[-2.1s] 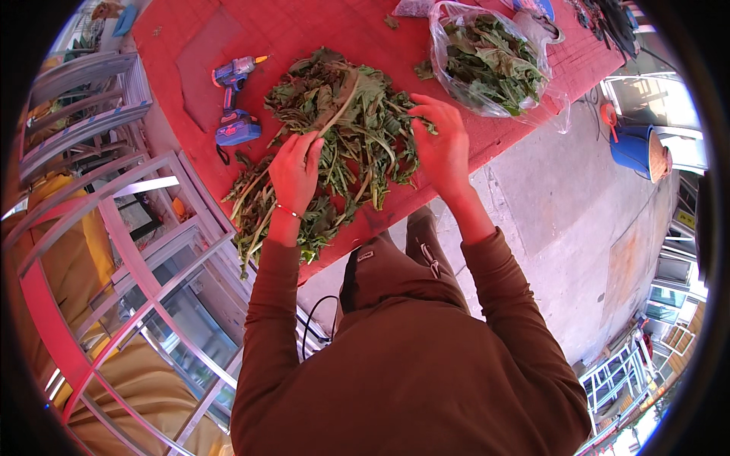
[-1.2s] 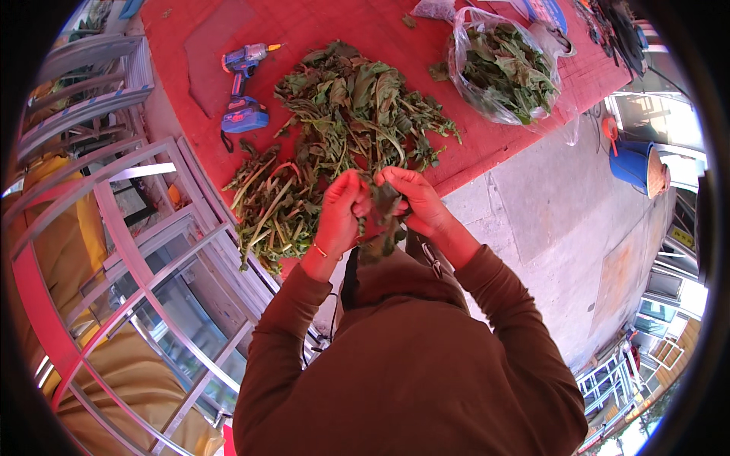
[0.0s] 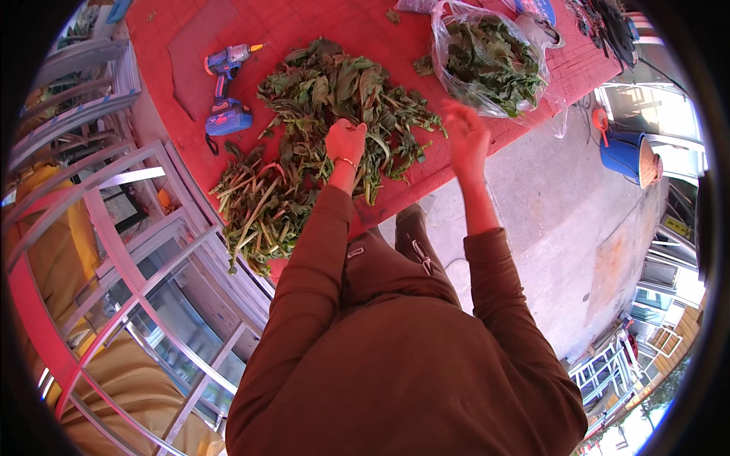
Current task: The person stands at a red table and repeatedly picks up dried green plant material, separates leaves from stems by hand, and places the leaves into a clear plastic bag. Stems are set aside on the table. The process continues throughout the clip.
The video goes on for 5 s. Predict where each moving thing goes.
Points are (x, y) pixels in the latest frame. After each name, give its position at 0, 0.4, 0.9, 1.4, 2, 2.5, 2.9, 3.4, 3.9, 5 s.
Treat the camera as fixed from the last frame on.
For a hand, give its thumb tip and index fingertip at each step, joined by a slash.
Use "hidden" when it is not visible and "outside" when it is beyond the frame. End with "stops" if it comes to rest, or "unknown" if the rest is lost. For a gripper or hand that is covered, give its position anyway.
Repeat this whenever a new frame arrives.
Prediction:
clear plastic bag of leaves: (490, 60) (490, 60) (490, 60) (490, 60) (490, 60) (519, 52) (527, 53) (504, 68) (495, 76) (495, 76)
wilted green leaf with stem: (363, 100) (369, 112) (371, 197) (418, 170) (481, 59) hidden hidden hidden hidden hidden
leafy sprig with a thick stalk: hidden hidden hidden hidden hidden hidden hidden (366, 83) (363, 91) (390, 142)
left hand: (364, 124)/(354, 133) (343, 142)/(353, 135) (368, 197)/(363, 190) (305, 157)/(308, 160) (376, 100)/(361, 77) outside outside (367, 42)/(358, 54) (352, 119)/(345, 122) (378, 144)/(381, 139)
right hand: (450, 117)/(446, 109) (425, 145)/(422, 137) (372, 200)/(384, 196) (452, 111)/(443, 135) (573, 101)/(581, 97) (609, 103)/(603, 96) (624, 112)/(616, 97) (582, 123)/(575, 109) (531, 148)/(533, 140) (393, 149)/(391, 129)

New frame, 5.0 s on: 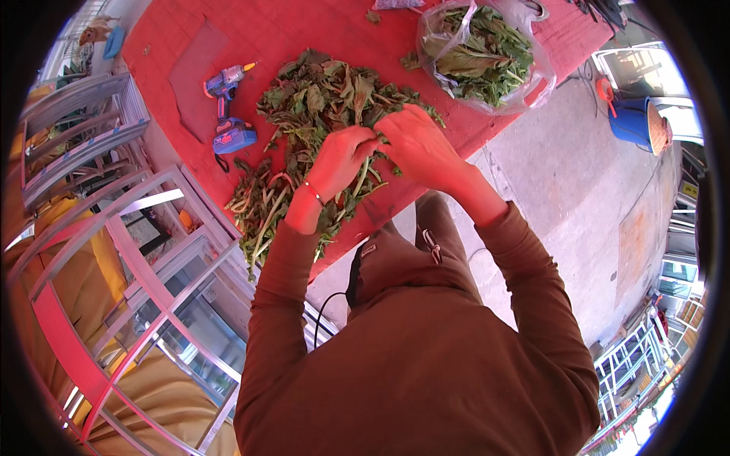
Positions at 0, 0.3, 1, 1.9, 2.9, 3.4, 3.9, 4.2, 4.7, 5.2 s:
clear plastic bag of leaves: (481, 57) (481, 57) (481, 57) (481, 57) (481, 57) (483, 54) (493, 49) (480, 54) (479, 43) (501, 28)
leafy sprig with a thick stalk: (381, 139) (385, 142) (312, 134) (361, 139) (463, 140) (465, 53) hidden hidden hidden hidden
left hand: (371, 143)/(374, 137) (358, 119)/(357, 137) (202, 118)/(215, 110) (325, 133)/(334, 124) (401, 124)/(394, 99) (433, 24)/(446, 37) outside/(470, 7) outside/(464, 7) outside outside
right hand: (384, 145)/(379, 126) (371, 122)/(377, 138) (325, 144)/(322, 154) (354, 125)/(351, 140) (494, 96)/(482, 97) (442, 25)/(450, 21) (427, 107)/(472, 62) (491, 71)/(485, 56) (503, 31)/(505, 14) (598, 52)/(602, 69)

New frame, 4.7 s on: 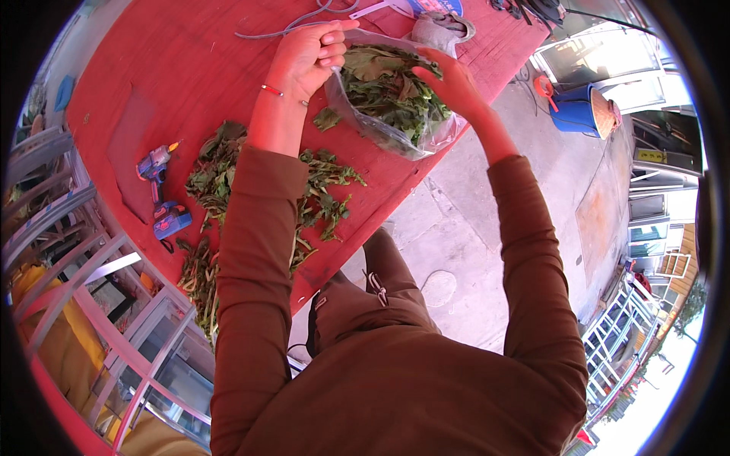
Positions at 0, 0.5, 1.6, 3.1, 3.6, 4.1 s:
clear plastic bag of leaves: (391, 91) (413, 71) (396, 92) stops
large leaf on a long stalk: hidden hidden (268, 161) (281, 199) (292, 215) (294, 231)
left hand: (338, 23)/(355, 25) outside (252, 128)/(255, 132) (248, 233)/(259, 237) (246, 257)/(258, 262) (240, 285)/(244, 276)
right hand: (417, 71)/(420, 50) (526, 81)/(532, 98) (454, 172)/(454, 159) (357, 178)/(325, 194) (345, 204)/(337, 205) (349, 208)/(347, 208)

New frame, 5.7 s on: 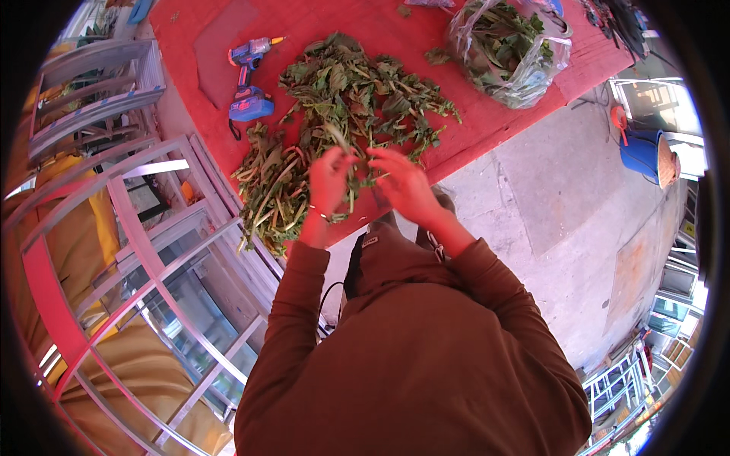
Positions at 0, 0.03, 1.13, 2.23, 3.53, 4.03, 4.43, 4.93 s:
small green leaf sprig: hidden hidden hidden hidden (337, 132) (367, 116) (548, 21) hidden
left hand: (350, 160)/(349, 150) (340, 153)/(340, 145) (337, 154)/(336, 154) (378, 152)/(366, 153) (319, 112)/(314, 105) (358, 118)/(353, 105) (334, 113)/(334, 113) (358, 101)/(353, 102)
right hand: (383, 181)/(376, 165) (387, 179)/(380, 163) (394, 186)/(392, 179) (521, 32)/(523, 23) (380, 158)/(379, 137) (393, 119)/(385, 109) (557, 25)/(559, 21) (449, 110)/(446, 100)

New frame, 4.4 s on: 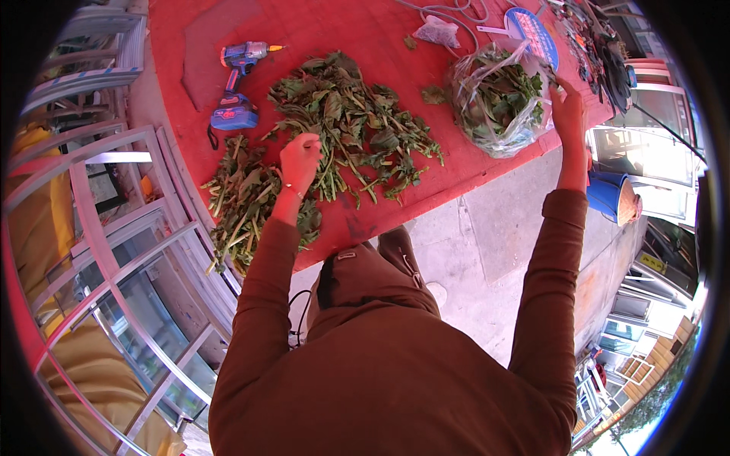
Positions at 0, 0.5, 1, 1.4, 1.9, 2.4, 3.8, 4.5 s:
dark green leaf with stem: hidden (344, 109) (372, 125) (394, 148) (360, 186) (399, 188) hidden hidden
long leafy green sprig: hidden hidden hidden hidden hidden hidden (345, 109) (429, 143)
left hand: (318, 140)/(317, 140) (345, 131)/(337, 130) (365, 161)/(367, 158) (370, 188)/(372, 185) (362, 188)/(363, 180) (288, 162)/(292, 165) (329, 106)/(331, 102) (331, 126)/(336, 126)
right hand: (554, 88)/(555, 83) (436, 155)/(435, 146) (374, 136)/(382, 119) (409, 132)/(409, 132) (368, 193)/(369, 188) (413, 142)/(410, 164) (375, 137)/(374, 121) (447, 137)/(432, 132)

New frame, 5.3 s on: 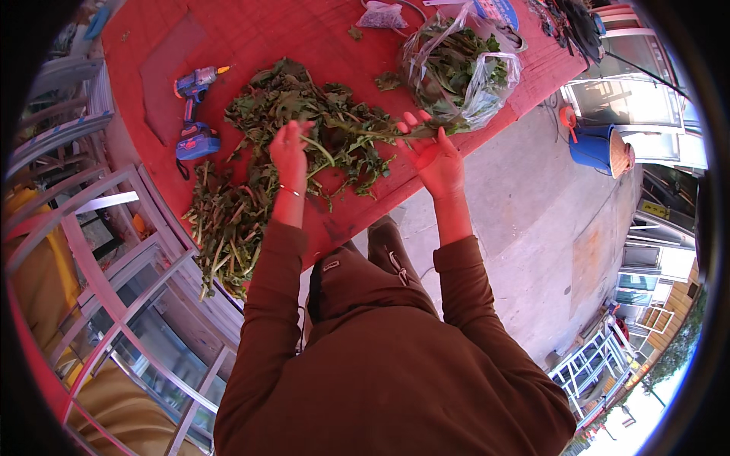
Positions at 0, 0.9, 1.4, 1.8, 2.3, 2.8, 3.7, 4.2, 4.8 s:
long leafy green sprig: (416, 132) (390, 198) (375, 224) (372, 246) (458, 187) (432, 198) (354, 149) (384, 188) (466, 50)
short leafy stem: hidden hidden hidden hidden hidden (311, 137) (331, 115) (305, 154) hidden
left hand: (292, 121)/(303, 120) (369, 180)/(370, 193) (353, 186)/(351, 209) (349, 247)/(332, 264) (280, 164)/(281, 152) (304, 142)/(310, 140) (317, 100)/(321, 107) (293, 154)/(302, 165) (206, 220)/(199, 225)
right hand: (444, 127)/(421, 113) (381, 182)/(384, 193) (375, 184)/(377, 200) (357, 244)/(371, 252) (460, 147)/(453, 160) (437, 158)/(426, 155) (347, 138)/(333, 145) (369, 175)/(367, 178) (464, 39)/(465, 38)

